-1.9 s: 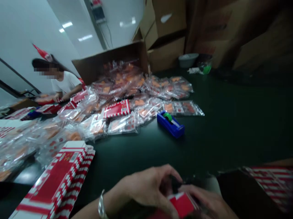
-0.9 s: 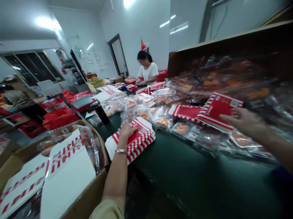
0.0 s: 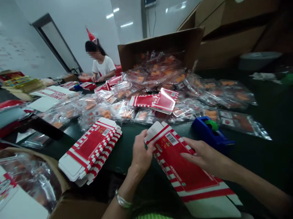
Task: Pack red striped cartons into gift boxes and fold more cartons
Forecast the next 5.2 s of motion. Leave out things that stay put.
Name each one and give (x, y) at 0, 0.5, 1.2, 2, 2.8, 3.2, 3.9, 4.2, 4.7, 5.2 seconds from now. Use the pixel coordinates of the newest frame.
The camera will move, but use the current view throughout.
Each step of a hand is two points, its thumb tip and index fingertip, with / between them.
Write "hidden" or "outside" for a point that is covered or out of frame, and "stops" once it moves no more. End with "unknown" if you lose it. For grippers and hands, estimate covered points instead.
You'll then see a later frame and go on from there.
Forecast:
red striped carton: (185, 167) (188, 182) (177, 162) (182, 181) (194, 194) (194, 198) (197, 207) (201, 207) (208, 213) (207, 211)
left hand: (155, 142)/(148, 131) (159, 156)/(163, 155) (175, 162)/(164, 146) (169, 154)/(159, 143) (175, 151)/(172, 152) (174, 152)/(173, 152) (184, 157)/(178, 156) (189, 154)/(185, 158) (186, 162)/(187, 155) (188, 158)/(184, 158)
right hand: (179, 152)/(176, 149) (171, 159)/(162, 146) (181, 147)/(178, 136) (195, 164)/(194, 154) (205, 160)/(209, 166) (205, 160)/(207, 165) (202, 166)/(201, 169) (205, 164)/(204, 167) (207, 164)/(211, 172) (212, 167)/(211, 171)

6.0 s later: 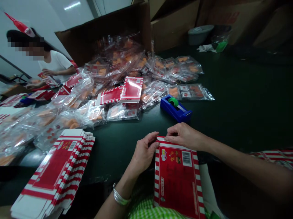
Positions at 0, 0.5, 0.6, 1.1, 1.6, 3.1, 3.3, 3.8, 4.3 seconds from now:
red striped carton: (178, 179) (176, 178) (176, 176) (176, 176) (175, 174) (187, 190) (182, 188) (179, 176) (180, 169)
left hand: (159, 142)/(160, 133) (158, 143)/(159, 135) (158, 143)/(158, 136) (159, 144)/(157, 140) (158, 140)/(158, 140) (164, 142)/(164, 143) (164, 142)/(162, 143) (163, 139)/(161, 142) (163, 137)/(161, 140)
right hand: (164, 137)/(171, 143) (160, 137)/(172, 142) (161, 137)/(173, 142) (164, 139)/(171, 145) (177, 139)/(179, 144) (191, 145)/(198, 147) (196, 149)/(195, 153) (191, 123)/(192, 117) (184, 105)/(189, 108)

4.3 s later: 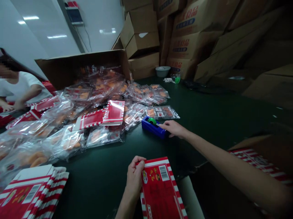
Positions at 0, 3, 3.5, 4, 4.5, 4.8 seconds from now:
red striped carton: (160, 190) (98, 112) (95, 111) stops
red striped carton: (18, 198) outside (100, 188) (140, 187) (139, 169) (137, 170)
left hand: (145, 159)/(144, 162) (15, 200)/outside (82, 166)/(75, 160) (117, 177)/(121, 169) (123, 166)/(122, 156) (131, 161)/(128, 155)
right hand: (159, 125)/(164, 127) (97, 117)/(100, 110) (103, 164)/(102, 164) (128, 174)/(121, 166) (141, 153)/(140, 149) (144, 148)/(139, 147)

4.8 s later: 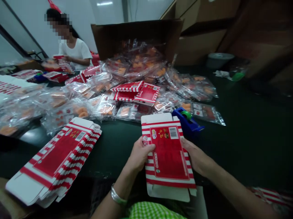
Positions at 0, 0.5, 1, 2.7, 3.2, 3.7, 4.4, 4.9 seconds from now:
red striped carton: (167, 155) (172, 159) (174, 166) (175, 169) (191, 182) (212, 199) (181, 171) (181, 177)
left hand: (160, 145)/(154, 137) (166, 150)/(151, 136) (152, 144)/(146, 132) unknown
right hand: (178, 138)/(169, 135) (172, 146)/(170, 139) (181, 151)/(175, 140) (169, 170)/(158, 154) unknown

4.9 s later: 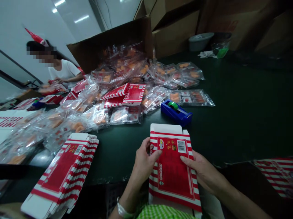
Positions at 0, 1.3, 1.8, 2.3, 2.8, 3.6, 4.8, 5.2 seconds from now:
red striped carton: (173, 167) (163, 165) (172, 182) (177, 186) (177, 189) (182, 189) (188, 192) (189, 196)
left hand: (161, 151)/(155, 139) (152, 147)/(144, 134) (154, 146)/(152, 140) (158, 144)/(156, 144) (160, 146)/(159, 146) (168, 143)/(166, 146) (170, 152)/(170, 144) (169, 154)/(168, 153)
right hand: (179, 154)/(172, 144) (173, 155)/(169, 143) (177, 150)/(174, 135) (185, 146)/(188, 143) (179, 147)/(179, 148) (181, 149)/(181, 149) (194, 155)/(192, 161) (195, 159)/(188, 158)

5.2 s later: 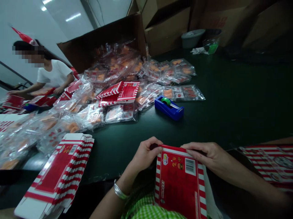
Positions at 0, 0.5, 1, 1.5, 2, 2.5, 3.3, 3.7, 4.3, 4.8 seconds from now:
red striped carton: (180, 184) (172, 185) (171, 174) (170, 171) (169, 168) (169, 168) (170, 170) (173, 178) (152, 139) (164, 148)
left hand: (162, 148)/(162, 147) (162, 146)/(164, 150) (158, 141)/(159, 145) (157, 140)/(159, 143) (157, 140)/(159, 143) (156, 140)/(158, 143) (157, 140)/(158, 142) (161, 139)/(157, 141) (159, 149)/(168, 149) (152, 172)/(161, 178)
right hand: (186, 150)/(180, 150) (184, 153)/(179, 149) (175, 115)/(179, 99) (181, 100)/(185, 103) (169, 98)/(175, 103) (176, 101)/(179, 101) (180, 116)/(185, 118) (179, 114)/(182, 118) (169, 142)/(170, 150) (172, 142)/(174, 133)

